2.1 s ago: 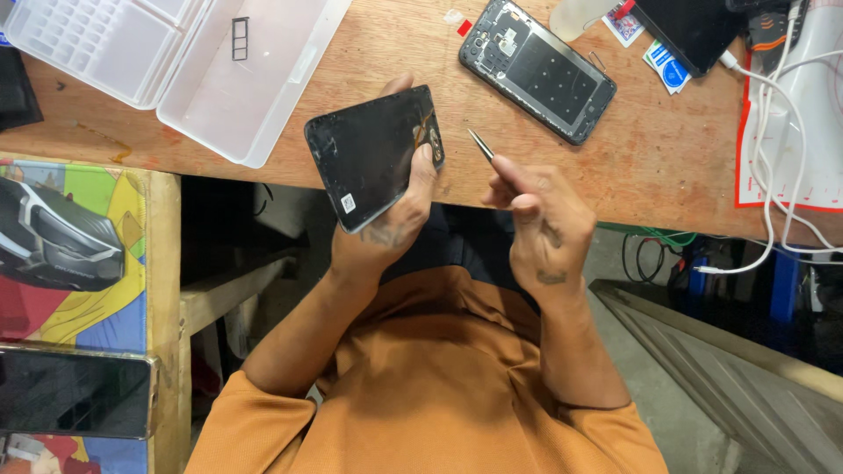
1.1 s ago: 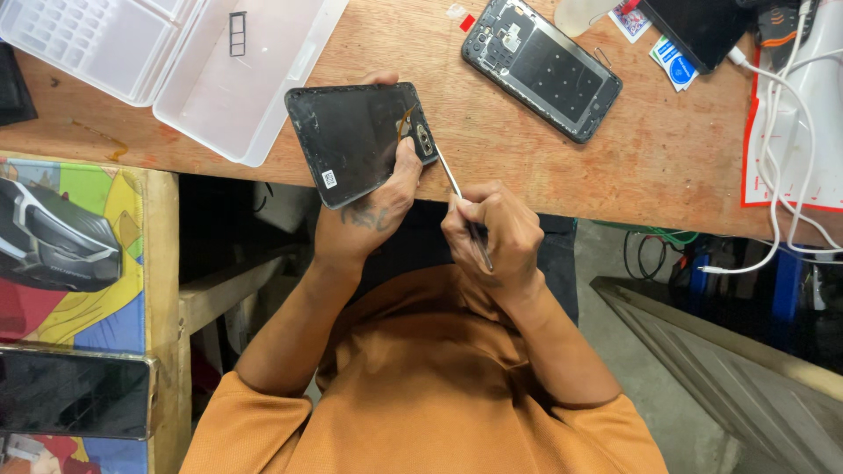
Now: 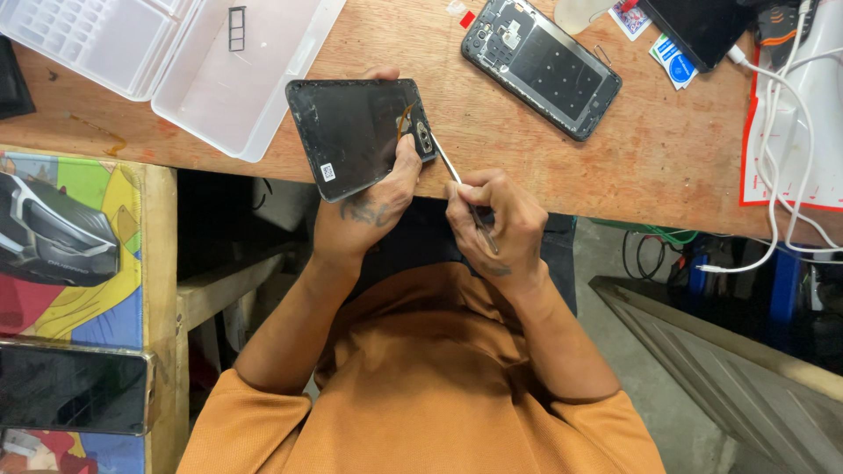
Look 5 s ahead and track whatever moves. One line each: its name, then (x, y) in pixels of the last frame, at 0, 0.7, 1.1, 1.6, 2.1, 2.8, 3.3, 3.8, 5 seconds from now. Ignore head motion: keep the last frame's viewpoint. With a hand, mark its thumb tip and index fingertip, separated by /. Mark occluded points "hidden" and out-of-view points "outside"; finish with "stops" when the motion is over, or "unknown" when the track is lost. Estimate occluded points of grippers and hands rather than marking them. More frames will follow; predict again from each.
metal tweezers: (465, 192) (465, 204) (469, 211) (468, 200) (473, 203) (468, 197) (466, 191) (458, 179) (462, 178)
right hand: (453, 188)/(474, 196) (451, 191)/(472, 204) (454, 194)/(477, 210) (459, 189)/(479, 202) (463, 189)/(484, 204) (457, 183)/(478, 197) (453, 181)/(473, 194) (446, 173)/(465, 182) (448, 174)/(470, 180)

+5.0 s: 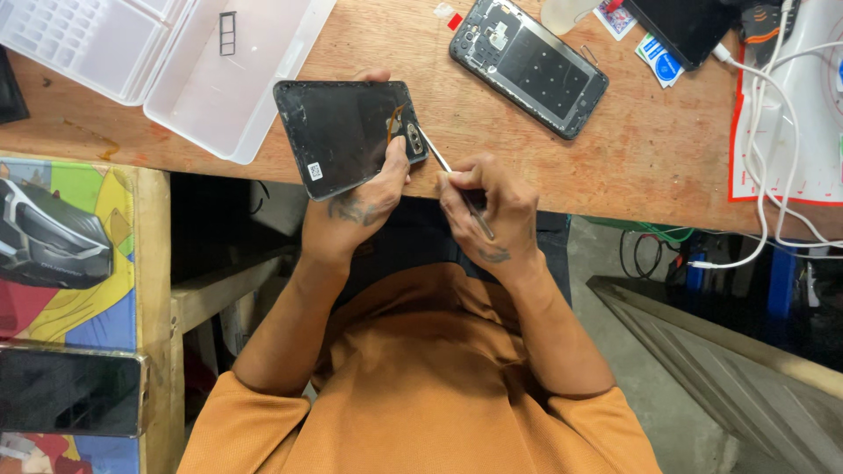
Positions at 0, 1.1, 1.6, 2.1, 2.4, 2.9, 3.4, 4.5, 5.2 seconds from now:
black phone back cover: (349, 136) (348, 134) (350, 134) (352, 130) (350, 131) (378, 137) (373, 146) stops
metal tweezers: (454, 179) (453, 180) (451, 179) (463, 196) (465, 192) (487, 204) (486, 203) (478, 188) (474, 178)
left hand: (407, 148)/(379, 89) (403, 145)/(384, 94) (404, 143)/(386, 94) (408, 145)/(390, 85) (427, 145)/(366, 63) (373, 156)/(308, 106) (452, 170)/(438, 105) (451, 171)/(427, 97) (450, 172)/(428, 101)
right hand: (441, 175)/(462, 181) (439, 178)/(459, 182) (438, 175)/(456, 179) (447, 188)/(467, 194) (453, 187)/(470, 194) (473, 194)/(488, 198) (472, 193)/(489, 197) (467, 179)/(483, 191) (464, 171)/(482, 185)

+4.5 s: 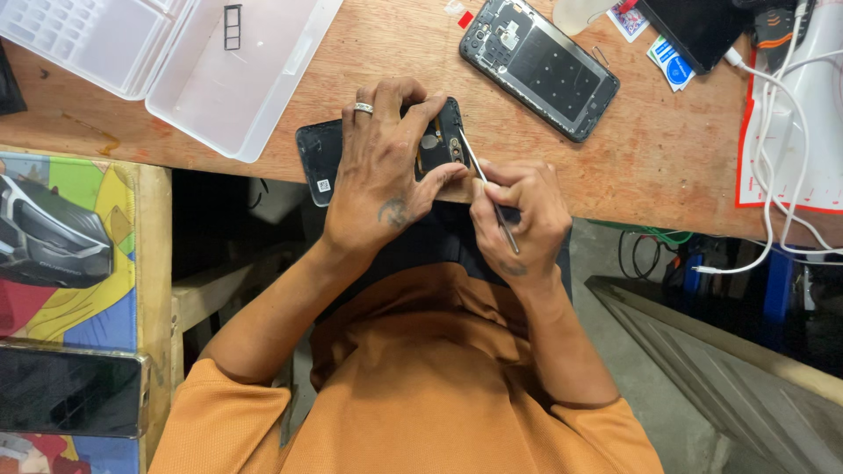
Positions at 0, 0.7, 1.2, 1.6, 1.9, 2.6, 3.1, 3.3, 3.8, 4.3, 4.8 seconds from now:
metal tweezers: (489, 191) (484, 180) (486, 192) (483, 181) (483, 175) (488, 195) (483, 189) (479, 180) (478, 191) (480, 170) (498, 206)
right hand: (477, 181)/(494, 195) (474, 172)/(492, 188) (475, 177)/(494, 195) (472, 172)/(489, 185) (474, 169)/(489, 177) (477, 181)/(496, 195) (473, 179)/(487, 185) (471, 173)/(483, 179) (469, 188)/(483, 192) (469, 163)/(485, 171) (487, 195)/(503, 202)

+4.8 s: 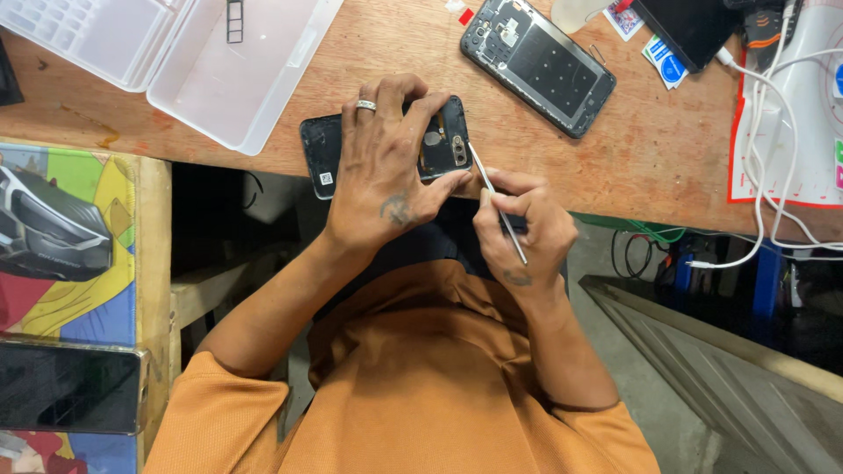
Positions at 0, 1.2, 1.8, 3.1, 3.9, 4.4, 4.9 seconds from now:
metal tweezers: (498, 203) (501, 204) (500, 199) (504, 193) (503, 193) (500, 193) (501, 179)
right hand: (487, 192)/(503, 199) (492, 184)/(507, 201) (490, 183)/(507, 198) (495, 174)/(510, 191) (494, 174)/(509, 191) (491, 175)/(506, 192) (491, 162)/(505, 177)

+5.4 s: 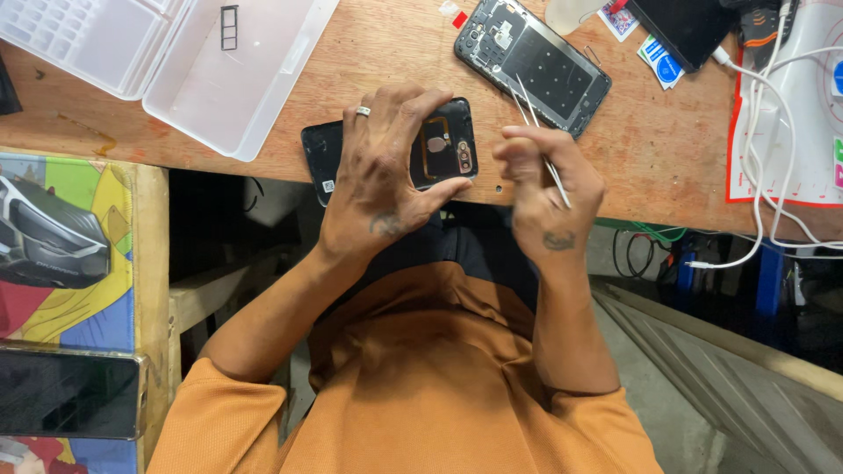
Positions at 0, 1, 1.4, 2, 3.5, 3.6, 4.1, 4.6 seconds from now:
black phone back cover: (390, 150) (390, 173) (393, 178) (396, 193) (368, 194) stops
metal tweezers: (541, 142) (543, 144) (532, 139) (526, 151) (483, 221) (479, 221) (472, 217) (471, 208)
left hand: (466, 189)/(445, 91) (475, 217)/(452, 114) (479, 234)/(478, 123) (452, 198)/(455, 197) (414, 196)/(414, 170) (419, 196)/(413, 169) (413, 201)/(408, 175) (415, 194)/(402, 173)
right hand: (518, 140)/(512, 130) (515, 144)/(521, 139) (480, 158)/(509, 125) (487, 152)/(508, 135) (468, 208)/(485, 211) (463, 210)/(483, 216) (460, 205)/(476, 219) (458, 195)/(476, 209)

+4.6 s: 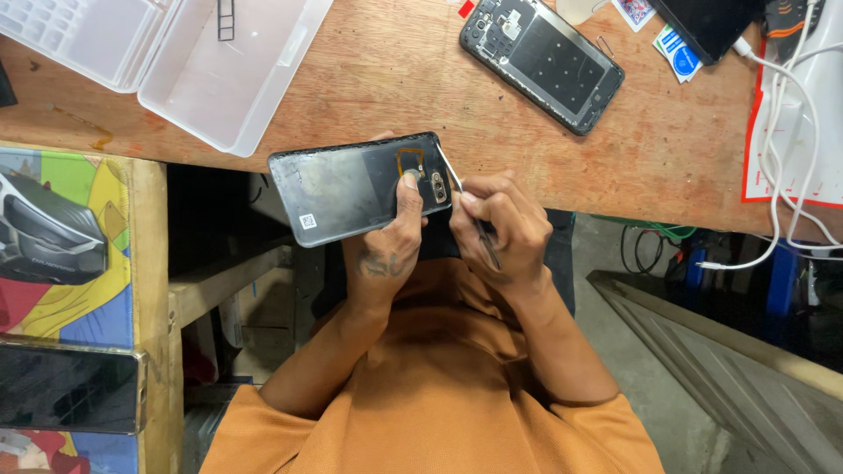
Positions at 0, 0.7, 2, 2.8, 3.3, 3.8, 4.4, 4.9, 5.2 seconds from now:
metal tweezers: (469, 207) (460, 197) (476, 189) (469, 192) (467, 192) (467, 192) (470, 196) (470, 183) (487, 163)
left hand: (412, 191)/(399, 169) (413, 178)/(403, 161) (412, 185)/(404, 171) (409, 191)/(409, 169) (410, 185)/(405, 171) (410, 189)/(408, 169) (408, 188)/(406, 172) (398, 201)/(400, 171) (400, 185)/(403, 181)
right hand: (456, 193)/(474, 207) (448, 187)/(465, 199) (461, 179)/(480, 189) (454, 183)/(472, 192) (456, 183)/(469, 190) (452, 186)/(463, 191) (454, 185)/(466, 195) (455, 178)/(468, 181) (459, 173)/(468, 158)

